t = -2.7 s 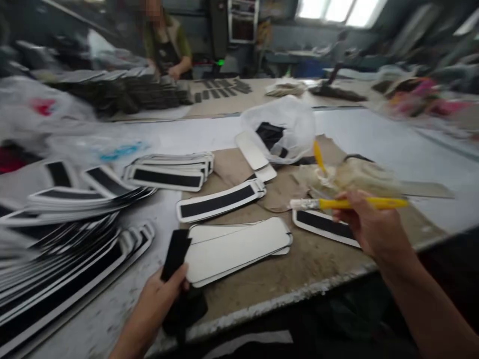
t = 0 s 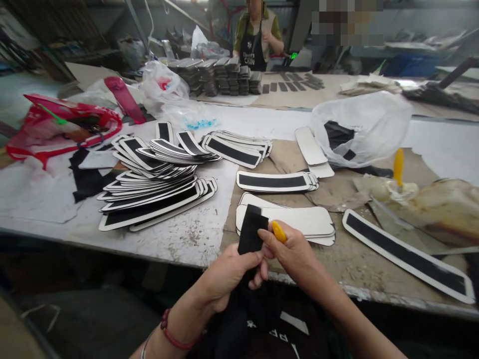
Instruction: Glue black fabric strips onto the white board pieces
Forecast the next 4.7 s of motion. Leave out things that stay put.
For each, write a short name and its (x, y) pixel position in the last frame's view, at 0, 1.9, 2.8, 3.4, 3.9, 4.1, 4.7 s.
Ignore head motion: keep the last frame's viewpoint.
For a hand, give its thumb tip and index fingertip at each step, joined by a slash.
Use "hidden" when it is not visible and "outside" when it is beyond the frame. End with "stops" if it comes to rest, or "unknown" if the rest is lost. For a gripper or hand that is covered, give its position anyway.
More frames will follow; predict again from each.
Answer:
yellow glue brush: (275, 235) (288, 239) (253, 210) (251, 210) (299, 221) (330, 216) (320, 215)
bunch of black fabric strips: (250, 244) (235, 258) (223, 214) stops
black fabric strip: hidden (275, 235) (267, 227) (269, 225) (273, 224) (278, 221) (274, 221)
left hand: (268, 255)/(268, 274) (248, 262)/(256, 285) (237, 214)/(235, 220) (239, 213)/(235, 220) (240, 215)/(236, 220) stops
right hand: (263, 231)/(269, 241) (283, 210)/(282, 223) (247, 215)/(253, 219) (247, 213)/(251, 217) (289, 224)/(297, 230) (315, 216)/(324, 226) (310, 215)/(319, 218)

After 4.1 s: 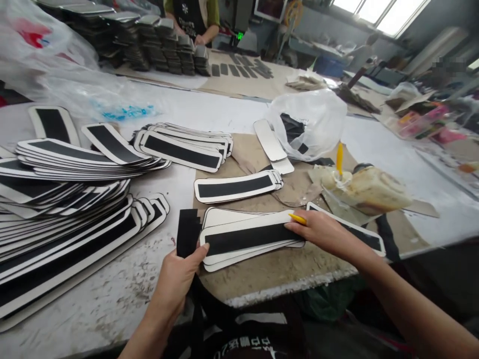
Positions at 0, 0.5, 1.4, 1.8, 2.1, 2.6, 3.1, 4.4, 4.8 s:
yellow glue brush: (301, 220) (291, 218) (303, 216) (311, 219) (315, 220) (311, 224) (312, 222) hidden (330, 237)
bunch of black fabric strips: (187, 243) (187, 242) (189, 239) (188, 241) (182, 246) (180, 247) (187, 246) (167, 261) (175, 263)
white board piece: (253, 237) (253, 237) (253, 237) (253, 235) (255, 234) (252, 235) (254, 236) (253, 246) (259, 249)
left hand: (210, 243)/(204, 249) (210, 244)/(200, 249) (214, 244)/(202, 256) (212, 243)/(202, 254) (209, 245)/(200, 250) (205, 248)/(199, 246) (209, 247)/(202, 247) (197, 260)/(188, 258) (196, 262)/(192, 262)
right hand: (288, 223)/(296, 230) (281, 220)/(289, 220) (292, 213)/(302, 218) (300, 214)/(299, 221) (302, 215)/(298, 208) (304, 218)/(299, 204) (305, 217)/(298, 209) unknown

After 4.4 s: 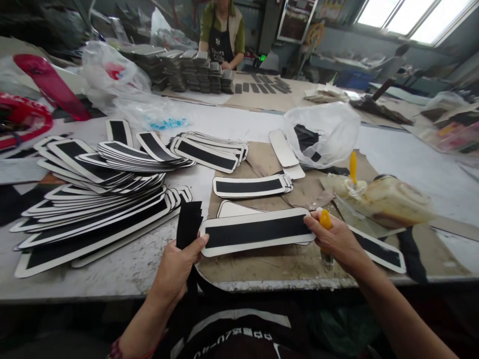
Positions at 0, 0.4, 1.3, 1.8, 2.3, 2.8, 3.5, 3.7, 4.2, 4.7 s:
yellow glue brush: hidden (329, 232) (323, 229) (328, 245) (325, 238) (319, 206) (301, 183) (304, 183) (302, 179) (327, 169)
bunch of black fabric strips: (188, 233) (193, 237) (187, 231) (188, 232) (186, 230) (193, 202) (198, 181) (197, 181) (199, 179) (188, 197)
white board piece: (257, 231) (262, 231) (254, 235) (261, 238) (254, 236) (251, 212) (248, 188) (246, 188) (246, 188) (253, 190)
black fabric strip: (257, 231) (262, 231) (254, 234) (261, 238) (254, 236) (251, 212) (248, 188) (246, 188) (246, 187) (253, 190)
left hand: (210, 235)/(203, 237) (210, 237)/(206, 240) (212, 230)/(205, 229) (212, 232)/(208, 230) (206, 228)/(203, 222) (214, 201)/(207, 207) (217, 183)/(204, 193) (215, 184)/(207, 192) (217, 182)/(207, 191) (208, 199)/(201, 206)

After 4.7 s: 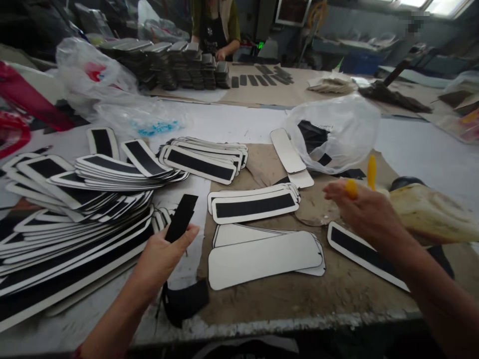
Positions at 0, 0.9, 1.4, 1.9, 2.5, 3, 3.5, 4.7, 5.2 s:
yellow glue brush: (350, 191) (305, 271) (370, 289) (329, 296) (288, 303) (345, 274) (239, 251) (324, 276) (323, 300)
bunch of black fabric strips: (177, 227) (200, 273) (192, 271) (192, 298) (229, 319) (189, 320) (195, 269) (190, 294) (191, 314)
white board piece: (264, 258) (264, 258) (264, 258) (264, 258) (264, 258) (264, 258) (264, 258) (263, 294) (261, 316)
black fabric strip: hidden hidden hidden hidden hidden (340, 318) (258, 277) (263, 294) (261, 316)
left hand: (202, 229)/(194, 234) (214, 272)/(207, 295) (211, 270)/(203, 283) (203, 306)/(215, 309) (253, 326)/(258, 331) (216, 318)/(215, 328) (213, 270)/(203, 286) (214, 298)/(195, 315) (216, 321)/(197, 331)
right hand: (336, 190)/(331, 199) (299, 258)/(297, 261) (358, 277)/(351, 275) unknown

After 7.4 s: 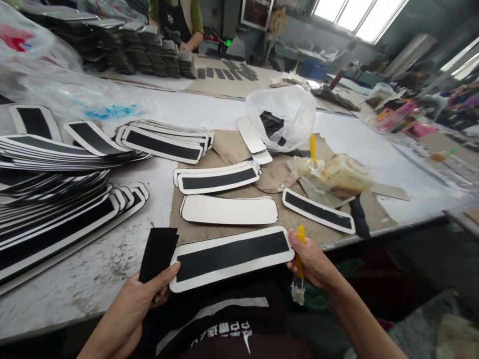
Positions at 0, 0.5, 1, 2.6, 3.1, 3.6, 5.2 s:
yellow glue brush: (299, 263) (300, 259) (299, 255) (298, 255) (298, 251) (295, 259) (339, 144)
bunch of black fabric strips: (158, 261) (166, 256) (172, 249) (166, 249) (175, 254) (165, 252) hidden
white board piece: (232, 257) (237, 255) (240, 250) (236, 251) (237, 254) (235, 255) (219, 178)
black fabric strip: (232, 257) (236, 255) (239, 252) (236, 253) (237, 255) (235, 256) (219, 178)
left hand: (182, 266)/(170, 282) (192, 261)/(181, 270) (187, 247)/(174, 275) (194, 255)/(187, 253) (198, 257)/(191, 262) (191, 257)/(184, 262) unknown
right hand: (289, 231)/(288, 251) (283, 240)/(284, 250) (279, 237)/(284, 247) (286, 231)/(286, 246) (279, 236)/(285, 247) (281, 233)/(284, 245) (339, 132)/(331, 147)

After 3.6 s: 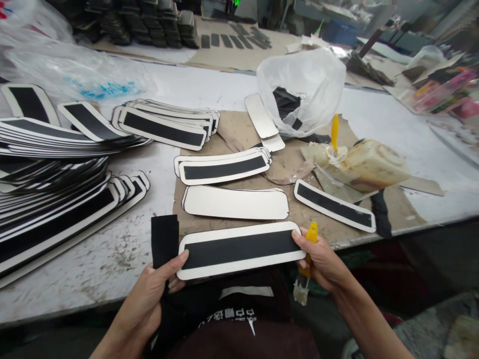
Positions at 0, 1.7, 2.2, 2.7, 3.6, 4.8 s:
yellow glue brush: (307, 261) (374, 128) (354, 145) (333, 166) (281, 220) (272, 263)
bunch of black fabric strips: (165, 247) hidden hidden (169, 227) (161, 245) (158, 253)
white board piece: (240, 249) (224, 168) stops
black fabric strip: (240, 249) (224, 168) stops
white board piece: (236, 203) (236, 203) (236, 203) (236, 203) (241, 225) (245, 235)
right hand: (292, 232)/(294, 244) (376, 111)/(361, 131) (340, 141)/(340, 149) unknown

